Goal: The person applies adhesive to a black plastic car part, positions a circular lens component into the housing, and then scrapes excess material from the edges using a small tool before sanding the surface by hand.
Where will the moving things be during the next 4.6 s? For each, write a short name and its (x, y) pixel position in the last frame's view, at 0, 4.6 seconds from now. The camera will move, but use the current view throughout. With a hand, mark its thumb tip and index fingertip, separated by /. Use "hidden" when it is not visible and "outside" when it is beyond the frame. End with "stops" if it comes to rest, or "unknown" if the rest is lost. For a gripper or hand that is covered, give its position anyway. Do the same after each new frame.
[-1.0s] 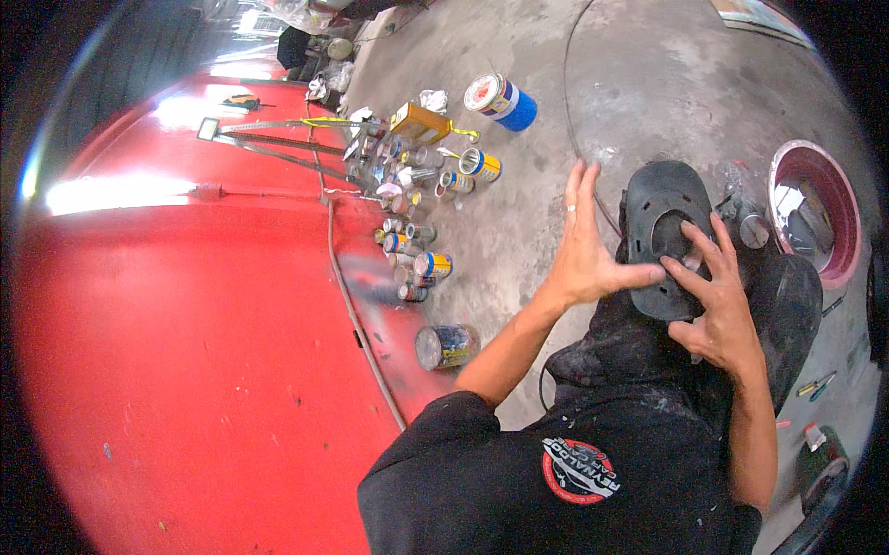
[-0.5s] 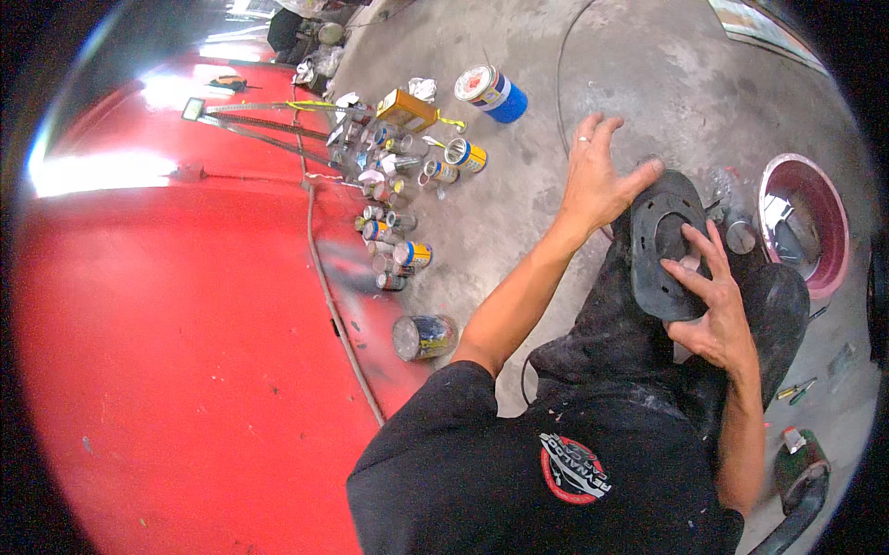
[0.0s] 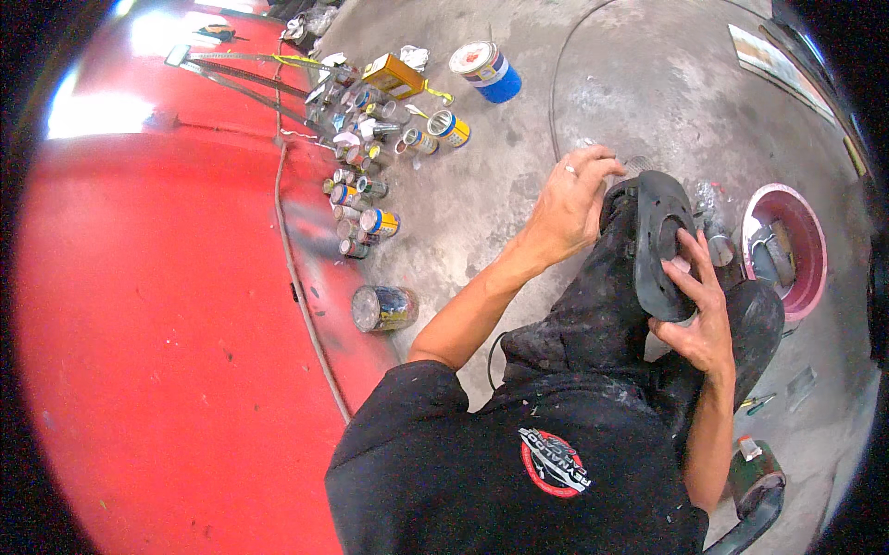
left hand: (599, 188)/(620, 169) (590, 220)/(601, 205)

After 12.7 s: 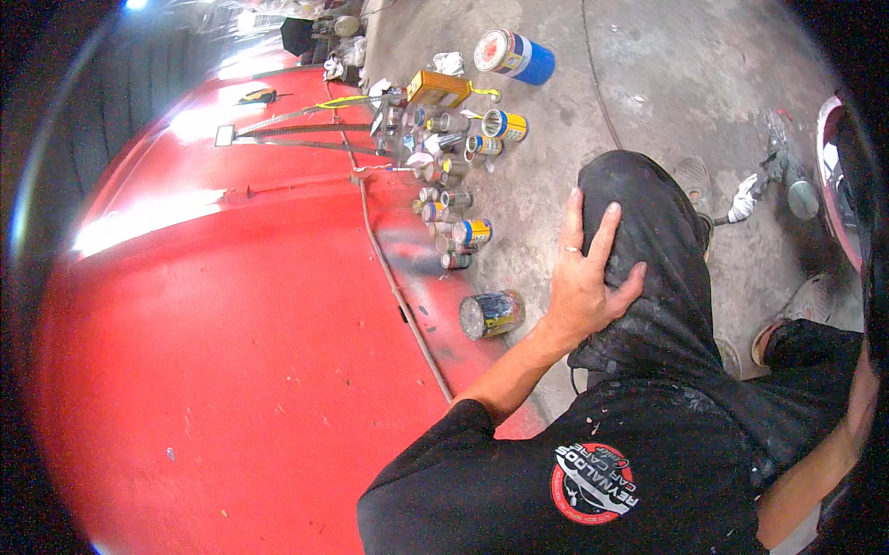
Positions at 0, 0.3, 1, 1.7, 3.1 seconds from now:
left hand: (637, 269)/(612, 206) (648, 274)/(641, 255) (813, 235)/(815, 193) (777, 191)/(775, 176) (813, 322)/(817, 241)

